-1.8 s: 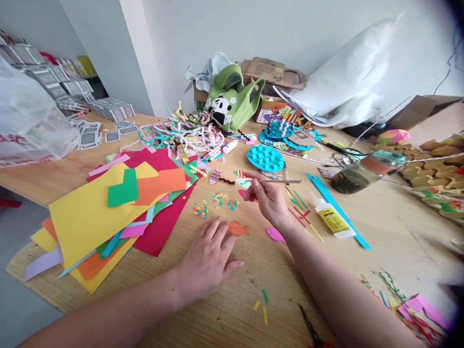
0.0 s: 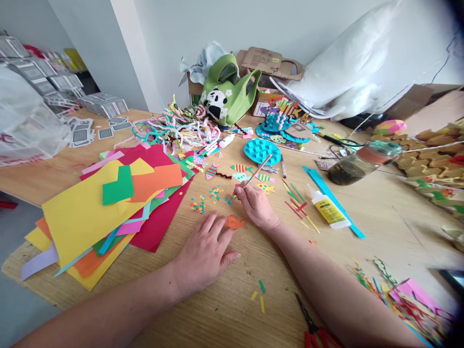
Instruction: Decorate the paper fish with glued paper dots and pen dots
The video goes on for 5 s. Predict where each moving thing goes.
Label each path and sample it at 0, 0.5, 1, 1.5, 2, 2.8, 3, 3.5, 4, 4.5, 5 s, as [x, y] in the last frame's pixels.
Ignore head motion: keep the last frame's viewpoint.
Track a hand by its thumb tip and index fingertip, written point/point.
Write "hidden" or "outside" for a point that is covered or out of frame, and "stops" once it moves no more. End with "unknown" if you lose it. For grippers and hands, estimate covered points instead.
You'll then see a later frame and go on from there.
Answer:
thin wooden stick: [252, 177] [253, 176] [258, 175] [251, 185] [247, 187] [243, 189] stops
right hand: [237, 188]/[237, 198] [237, 188]/[236, 198] [242, 188]/[240, 201] [238, 199]/[239, 210] [235, 201]/[237, 212] [233, 203]/[237, 214] stops

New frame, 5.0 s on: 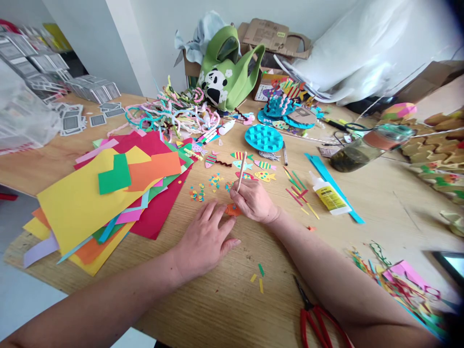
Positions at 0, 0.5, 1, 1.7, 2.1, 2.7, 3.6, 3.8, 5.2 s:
thin wooden stick: [241, 178] [246, 174] [244, 172] [239, 175] [239, 174] [245, 173] [249, 174] [251, 172] [246, 172]
left hand: [239, 241]/[235, 219] [238, 240]/[235, 218] [238, 239]/[236, 217] [240, 225]/[237, 211] [240, 230]/[239, 212] [241, 237]/[239, 215] [241, 238]/[240, 215] [241, 237]/[240, 215] [231, 206]/[228, 206]

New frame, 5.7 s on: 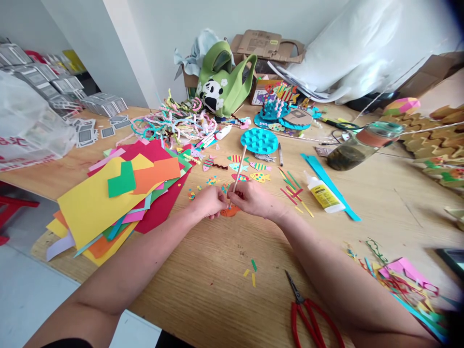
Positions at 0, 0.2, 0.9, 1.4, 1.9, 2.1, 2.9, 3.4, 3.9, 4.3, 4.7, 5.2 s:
thin wooden stick: [239, 174] [241, 174] [257, 164] [244, 170] [257, 168] [261, 174] [251, 182] stops
left hand: [227, 205]/[225, 204] [227, 206]/[225, 204] [226, 210]/[224, 212] [240, 241]/[234, 245] [234, 230]/[232, 230] [233, 233]/[235, 221] [235, 236]/[231, 222] stops
right hand: [232, 196]/[235, 204] [233, 194]/[236, 203] [234, 177]/[235, 187] [228, 183]/[230, 191] [236, 182]/[235, 192] [239, 190]/[239, 201] [234, 200]/[235, 210] stops

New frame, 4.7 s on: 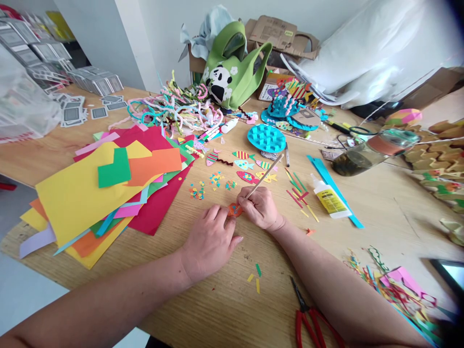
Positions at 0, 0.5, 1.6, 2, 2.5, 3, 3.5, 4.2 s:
thin wooden stick: [260, 182] [260, 180] [264, 177] [263, 178] [262, 179] [264, 177] [261, 178] [276, 172]
right hand: [241, 199]/[241, 209] [241, 199]/[241, 209] [244, 195]/[242, 205] [243, 195]/[241, 205] [242, 195]/[241, 205] [244, 193]/[242, 203] [243, 194]/[241, 204] [247, 178]/[242, 184]

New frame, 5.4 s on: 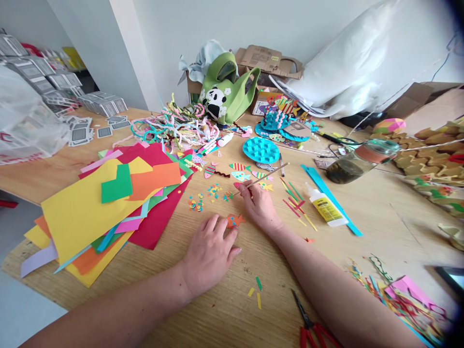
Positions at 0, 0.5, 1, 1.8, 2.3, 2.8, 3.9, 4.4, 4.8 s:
thin wooden stick: [260, 179] [276, 185] [263, 191] [259, 192] [258, 192] [258, 192] [256, 191] stops
right hand: [241, 186]/[241, 193] [253, 195]/[249, 207] [244, 207]/[244, 216] [242, 207]/[242, 217] [241, 207]/[241, 216] stops

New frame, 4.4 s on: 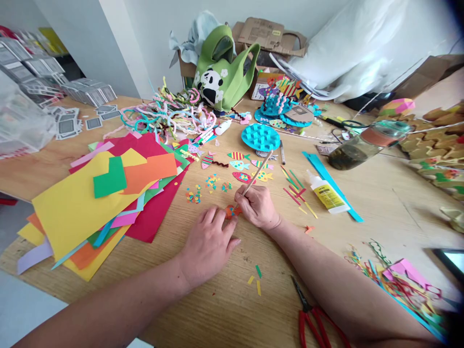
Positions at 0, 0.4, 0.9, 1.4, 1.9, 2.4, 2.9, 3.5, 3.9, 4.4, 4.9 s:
thin wooden stick: [254, 179] [252, 178] [252, 177] [255, 175] [266, 172] [261, 174] [254, 171] [259, 169] [239, 156] [225, 154] [229, 152]
right hand: [238, 195]/[239, 205] [238, 195]/[238, 204] [238, 195]/[240, 205] [240, 192]/[240, 202] [238, 184]/[235, 192] [234, 178]/[230, 181] [229, 175]/[225, 178] [233, 172]/[229, 178] [217, 171]/[217, 180] [212, 170]/[214, 180] [215, 167]/[217, 177]

